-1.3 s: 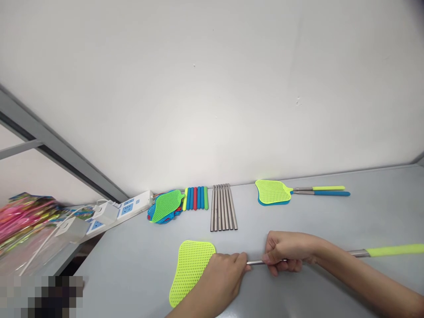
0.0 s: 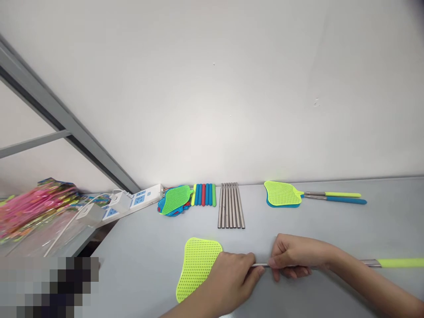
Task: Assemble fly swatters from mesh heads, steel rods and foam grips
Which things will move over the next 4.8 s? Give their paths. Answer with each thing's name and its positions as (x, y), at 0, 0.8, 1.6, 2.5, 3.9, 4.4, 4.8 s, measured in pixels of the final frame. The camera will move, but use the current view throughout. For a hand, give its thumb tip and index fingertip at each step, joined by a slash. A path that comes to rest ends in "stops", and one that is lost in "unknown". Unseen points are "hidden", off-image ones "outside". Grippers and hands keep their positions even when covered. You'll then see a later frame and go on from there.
neon yellow fly swatter with steel rod: (262, 265) (262, 265) (262, 263) (262, 254) (268, 255) stops
left hand: (260, 269)/(251, 277) (260, 269)/(251, 277) (259, 269)/(252, 273) (253, 262)/(239, 267) (258, 260)/(244, 265) (257, 260)/(243, 267) (256, 261)/(242, 268)
right hand: (270, 264)/(278, 284) (270, 264)/(278, 284) (272, 265)/(279, 280) (279, 259)/(285, 264) (282, 259)/(289, 264) (278, 256)/(292, 268) (274, 259)/(291, 269)

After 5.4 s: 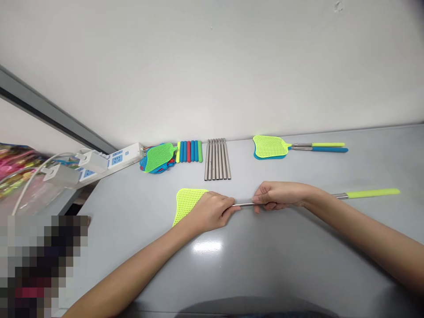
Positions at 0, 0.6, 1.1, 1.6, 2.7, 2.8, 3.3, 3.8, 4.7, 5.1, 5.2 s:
right hand: (250, 203)/(259, 216) (252, 204)/(256, 214) (263, 202)/(270, 203) (258, 198)/(268, 204) (250, 202)/(256, 211) (251, 202)/(257, 211) (261, 206)/(269, 207) (255, 200)/(268, 208) (249, 200)/(261, 213) (256, 209)/(255, 207) (257, 210)/(255, 207)

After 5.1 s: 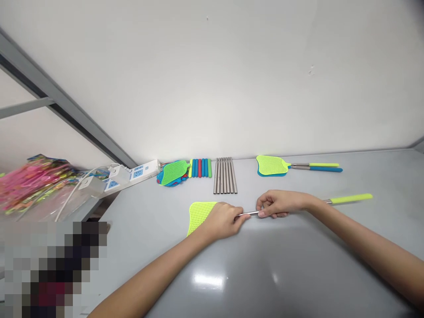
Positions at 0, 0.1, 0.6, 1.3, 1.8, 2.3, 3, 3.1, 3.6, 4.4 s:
neon yellow fly swatter with steel rod: (251, 213) (252, 212) (251, 211) (251, 220) (251, 218) (258, 214) (254, 204) (254, 204) (255, 208) (255, 212)
left hand: (248, 215)/(237, 221) (248, 215)/(238, 221) (248, 215)/(236, 221) (250, 222)/(237, 228) (252, 221)/(239, 227) (251, 219)/(239, 226) (238, 210)/(229, 219) (238, 210)/(229, 219) (239, 214)/(229, 222) (241, 218)/(229, 226)
right hand: (262, 217)/(261, 217) (263, 219)/(261, 217) (258, 215)/(267, 217) (254, 220)/(265, 230) (256, 219)/(261, 228) (278, 223)/(280, 219) (279, 203)/(287, 208) (277, 203)/(285, 209) (276, 204)/(286, 213) (272, 209)/(286, 217)

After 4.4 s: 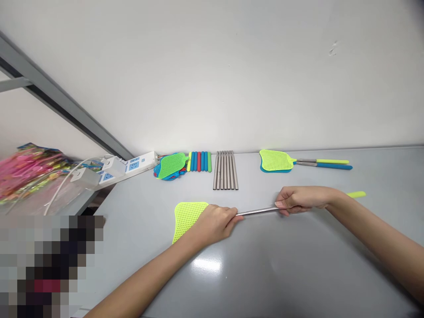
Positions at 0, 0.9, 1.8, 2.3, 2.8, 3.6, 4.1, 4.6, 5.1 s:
neon yellow fly swatter with steel rod: (257, 211) (255, 211) (259, 200) (259, 194) (265, 187) (267, 182) (263, 186) (261, 188) (260, 189)
left hand: (242, 218)/(229, 225) (241, 215)/(228, 222) (232, 203)/(226, 207) (224, 192)/(225, 189) (204, 176)/(204, 170) (201, 176)/(211, 174) (194, 173)/(221, 173) (192, 175)/(215, 168) (192, 178)/(215, 169)
right hand: (275, 208)/(290, 218) (269, 206)/(275, 219) (278, 198)/(282, 206) (280, 192)/(282, 201) (286, 188)/(286, 197) (286, 186)/(297, 193) (281, 189)/(289, 196) (278, 188)/(282, 198) (276, 191)/(282, 202)

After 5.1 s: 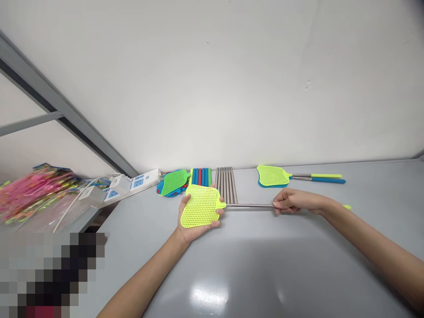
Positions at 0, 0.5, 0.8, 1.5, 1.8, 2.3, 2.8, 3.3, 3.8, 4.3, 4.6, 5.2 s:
left hand: (194, 195)/(215, 186) (197, 198)/(217, 188) (199, 201)/(219, 190) (201, 193)/(220, 188) (202, 192)/(221, 187) (201, 194)/(219, 188) (200, 198)/(218, 188) (201, 201)/(219, 189) (201, 202)/(221, 190) (201, 201)/(220, 189) (202, 196)/(219, 189) (203, 195)/(220, 190)
right hand: (274, 207)/(281, 217) (273, 209)/(284, 218) (272, 213)/(284, 218) (275, 210)/(282, 217) (288, 210)/(293, 212) (286, 204)/(300, 210) (284, 202)/(293, 213) (281, 204)/(294, 214) (278, 207)/(291, 215) (276, 208)/(289, 217) (273, 206)/(283, 218) (273, 214)/(278, 215)

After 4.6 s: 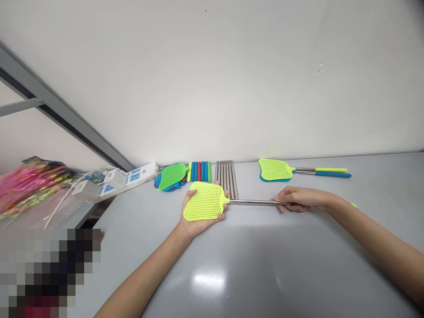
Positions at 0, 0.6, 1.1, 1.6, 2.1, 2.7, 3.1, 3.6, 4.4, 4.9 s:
neon yellow fly swatter with steel rod: (261, 202) (260, 203) (260, 205) (262, 208) (263, 208) (263, 209) (264, 208) (264, 209) (267, 210) (264, 204)
left hand: (201, 192)/(219, 184) (202, 191)/(219, 185) (201, 196)/(221, 185) (201, 199)/(223, 187) (204, 200)/(225, 188) (206, 195)/(225, 187) (206, 193)/(227, 187) (206, 189)/(227, 187) (201, 188)/(236, 196) (201, 190)/(238, 199)
right hand: (275, 201)/(285, 214) (276, 209)/(281, 211) (275, 209)/(279, 218) (271, 209)/(283, 220) (270, 209)/(284, 219) (269, 207)/(280, 220) (268, 206)/(274, 221) (269, 207)/(271, 221) (273, 212)/(278, 224) (269, 206)/(280, 215)

